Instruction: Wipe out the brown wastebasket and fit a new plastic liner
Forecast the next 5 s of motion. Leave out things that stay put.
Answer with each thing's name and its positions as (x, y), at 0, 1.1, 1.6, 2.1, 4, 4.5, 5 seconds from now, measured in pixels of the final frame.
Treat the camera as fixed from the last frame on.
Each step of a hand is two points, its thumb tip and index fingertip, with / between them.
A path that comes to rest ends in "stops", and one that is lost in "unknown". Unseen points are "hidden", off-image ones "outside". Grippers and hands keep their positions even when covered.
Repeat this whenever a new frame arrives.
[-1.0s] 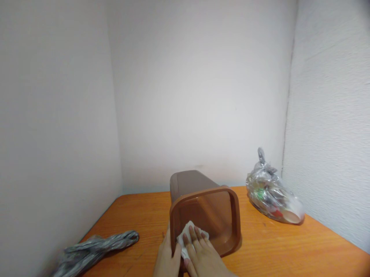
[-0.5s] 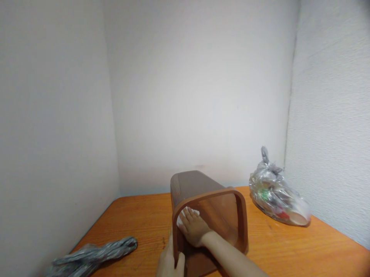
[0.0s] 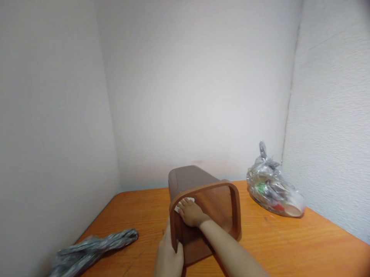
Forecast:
brown plastic wastebasket: (202, 209) (203, 209) (203, 210) (217, 208) (223, 209) (231, 214) (230, 212)
white cleaning wipe: hidden (191, 200) (194, 207) (213, 244) (201, 198) (223, 239) hidden
left hand: (176, 240)/(180, 228) (176, 240)/(182, 234) (177, 239)/(181, 224) (182, 223)/(183, 194) (200, 230)/(204, 215) (202, 234)/(207, 218) (203, 233)/(207, 211)

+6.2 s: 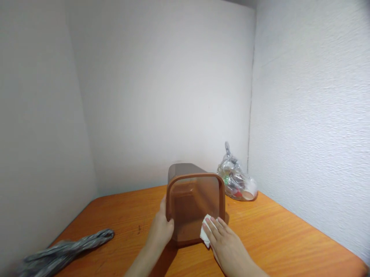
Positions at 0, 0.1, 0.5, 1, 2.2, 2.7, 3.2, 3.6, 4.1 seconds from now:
brown plastic wastebasket: (194, 202) (193, 203) (187, 205) hidden (184, 202) (187, 205) stops
white cleaning wipe: (206, 229) (201, 230) (171, 243) (175, 232) (178, 222) (186, 203) (179, 202) (194, 234) (176, 252)
right hand: (214, 241)/(203, 224) (207, 242)/(197, 226) (174, 259)/(167, 240) (172, 249)/(167, 229) (179, 234)/(169, 227) (186, 209)/(182, 201) (178, 209)/(174, 203) (201, 247)/(188, 232) (178, 268)/(169, 248)

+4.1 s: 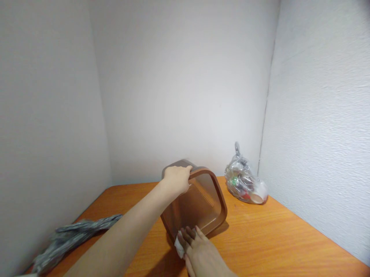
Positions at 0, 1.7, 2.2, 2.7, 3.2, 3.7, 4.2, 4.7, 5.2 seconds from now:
white cleaning wipe: (181, 242) hidden (190, 225) (192, 198) (178, 212) (202, 234) (238, 198) (172, 180) (194, 175)
left hand: (193, 174)/(189, 167) (165, 220)/(171, 213) (165, 219)/(170, 208) (167, 219)/(172, 206) (169, 217)/(171, 209) (168, 219)/(173, 210) unknown

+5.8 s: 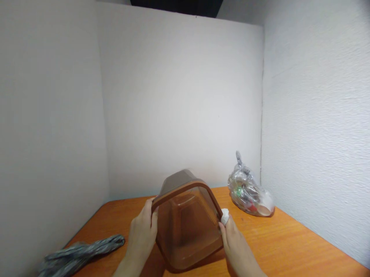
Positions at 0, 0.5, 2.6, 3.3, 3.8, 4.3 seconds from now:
brown plastic wastebasket: (188, 221) (200, 224) (178, 207) (185, 204) (185, 204) (184, 201)
white cleaning wipe: (225, 216) (209, 186) (213, 212) (221, 183) (210, 197) (216, 219)
left hand: (154, 208)/(157, 201) (175, 224)/(167, 203) (159, 191)/(158, 183) (160, 176)/(162, 180) (163, 171)/(165, 176) (158, 166)/(160, 163)
right hand: (220, 224)/(220, 216) (221, 193)/(211, 185) (211, 202)/(208, 211) (222, 185)/(213, 185) (210, 207)/(206, 201) (218, 225)/(214, 216)

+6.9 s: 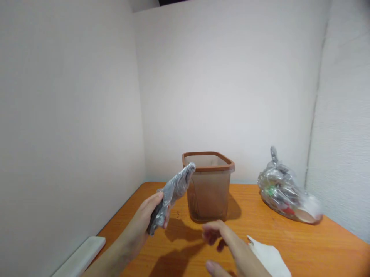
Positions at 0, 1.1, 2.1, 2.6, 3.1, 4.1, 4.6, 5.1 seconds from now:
gray translucent plastic liner: (171, 195) (212, 208) (239, 207) (276, 146) (222, 124) (204, 140) (207, 160) (204, 167)
left hand: (165, 193)/(169, 212) (164, 205)/(160, 199) (166, 174)/(165, 179) (187, 139)/(185, 136) (210, 122)/(213, 139) (170, 148)/(171, 143) (179, 160)/(181, 166) (173, 156)/(172, 160)
right hand: (205, 260)/(203, 223) (241, 225)/(240, 224) (288, 213)/(287, 223) unknown

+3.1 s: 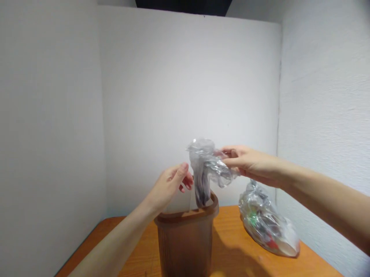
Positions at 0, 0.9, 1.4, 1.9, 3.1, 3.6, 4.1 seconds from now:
gray translucent plastic liner: (205, 165) (182, 178) (186, 204) (182, 209) (187, 210) (188, 222) (188, 223)
left hand: (189, 162)/(193, 182) (133, 190)/(135, 183) (147, 207)/(149, 214) (140, 192)/(140, 195) (163, 210)/(162, 212) (158, 242)/(154, 248) (145, 214)/(144, 220)
right hand: (220, 167)/(213, 159) (221, 168)/(221, 167) unknown

